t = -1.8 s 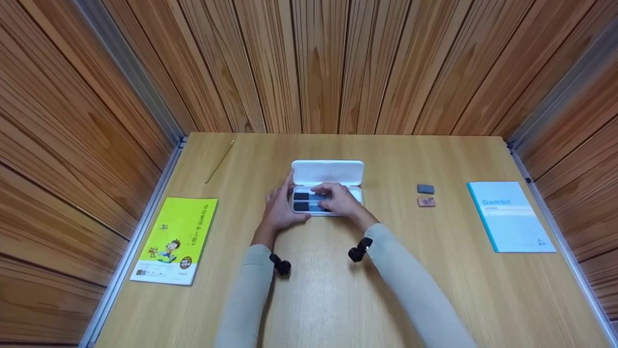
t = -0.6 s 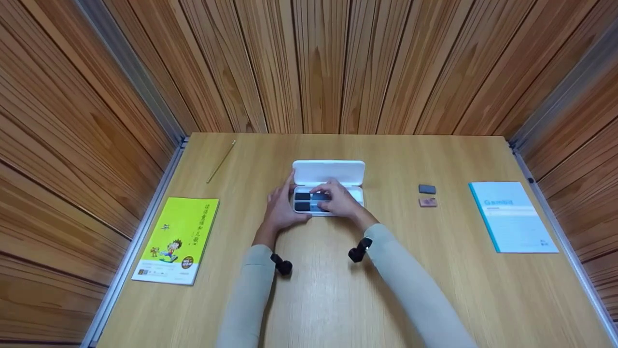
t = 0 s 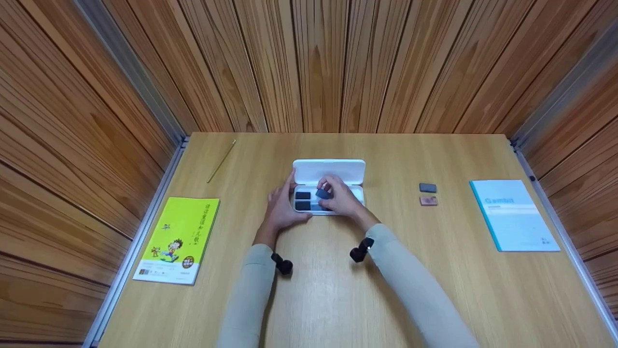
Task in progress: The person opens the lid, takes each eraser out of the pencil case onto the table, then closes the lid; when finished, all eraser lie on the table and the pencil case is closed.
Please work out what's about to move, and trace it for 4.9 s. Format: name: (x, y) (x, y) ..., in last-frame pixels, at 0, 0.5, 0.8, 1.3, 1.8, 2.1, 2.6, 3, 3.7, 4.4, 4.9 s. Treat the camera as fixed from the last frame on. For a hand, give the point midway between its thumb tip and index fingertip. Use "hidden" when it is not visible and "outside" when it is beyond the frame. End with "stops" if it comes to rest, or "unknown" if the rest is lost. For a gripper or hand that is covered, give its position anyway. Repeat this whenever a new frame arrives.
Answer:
blue eraser: (323, 194) (325, 191) (326, 187) (330, 185) (345, 185) (361, 183) (385, 180) (404, 177) (424, 172) (416, 177) (412, 179)
right hand: (323, 195) (325, 192) (325, 188) (327, 186) (343, 186) (358, 184) (384, 180) (403, 176) (423, 172) (415, 177) (414, 179)

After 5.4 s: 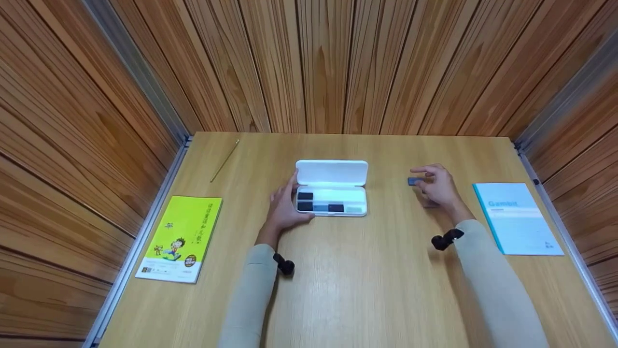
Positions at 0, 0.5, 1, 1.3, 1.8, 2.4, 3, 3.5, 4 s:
right hand: (417, 178) (403, 184) (379, 189) (363, 190) (336, 192) (316, 193) (310, 195) stops

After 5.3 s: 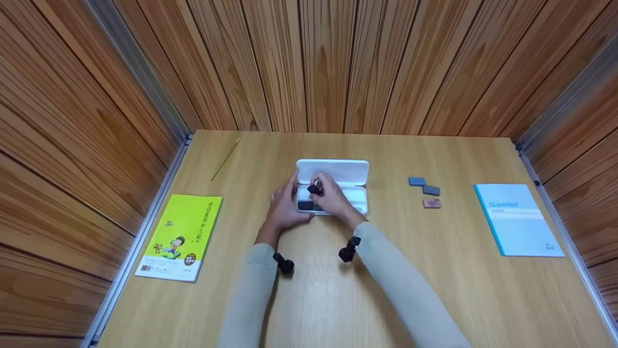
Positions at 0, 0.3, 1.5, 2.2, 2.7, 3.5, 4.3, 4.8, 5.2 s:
black eraser: (315, 189) (318, 187) (360, 184) (390, 173) (388, 177) (386, 182) stops
right hand: (315, 190) (318, 189) (359, 185) (391, 175) (390, 177) (387, 181) (382, 193) (370, 202) (359, 207)

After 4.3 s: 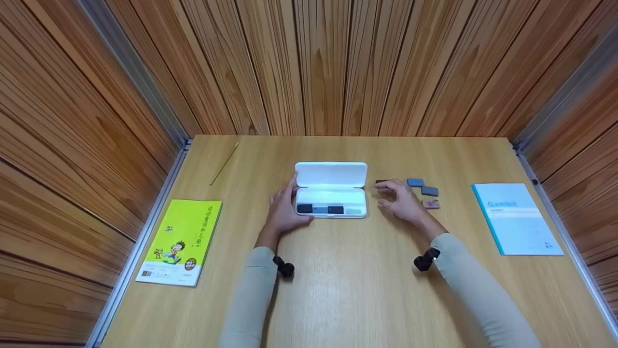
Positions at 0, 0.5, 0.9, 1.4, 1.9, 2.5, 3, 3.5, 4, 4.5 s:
pale green eraser: (352, 210) (352, 210) (352, 210) (352, 210) (352, 210) (354, 211) (356, 211) (360, 208) (361, 204) (370, 201)
right hand: (381, 195) (369, 204) (358, 209) (353, 215) (351, 215) (354, 217) (355, 218) (363, 209) (364, 204) (373, 198)

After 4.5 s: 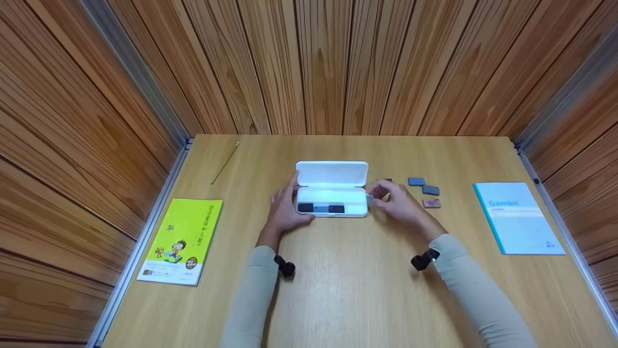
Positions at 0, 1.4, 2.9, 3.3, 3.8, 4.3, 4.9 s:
pale green eraser: (371, 200) (404, 192) stops
right hand: (374, 197) (413, 191) (358, 203) (346, 206) (340, 210) (340, 211) (334, 211)

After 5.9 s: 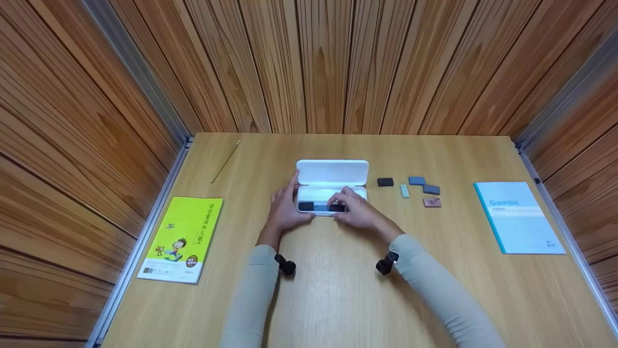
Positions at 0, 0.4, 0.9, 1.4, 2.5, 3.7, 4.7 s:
black eraser: (337, 207) (339, 206) (341, 201) (350, 196) (387, 195) hidden (386, 199)
right hand: (335, 212) (337, 208) (341, 203) (349, 198) (387, 196) (365, 204) (332, 207)

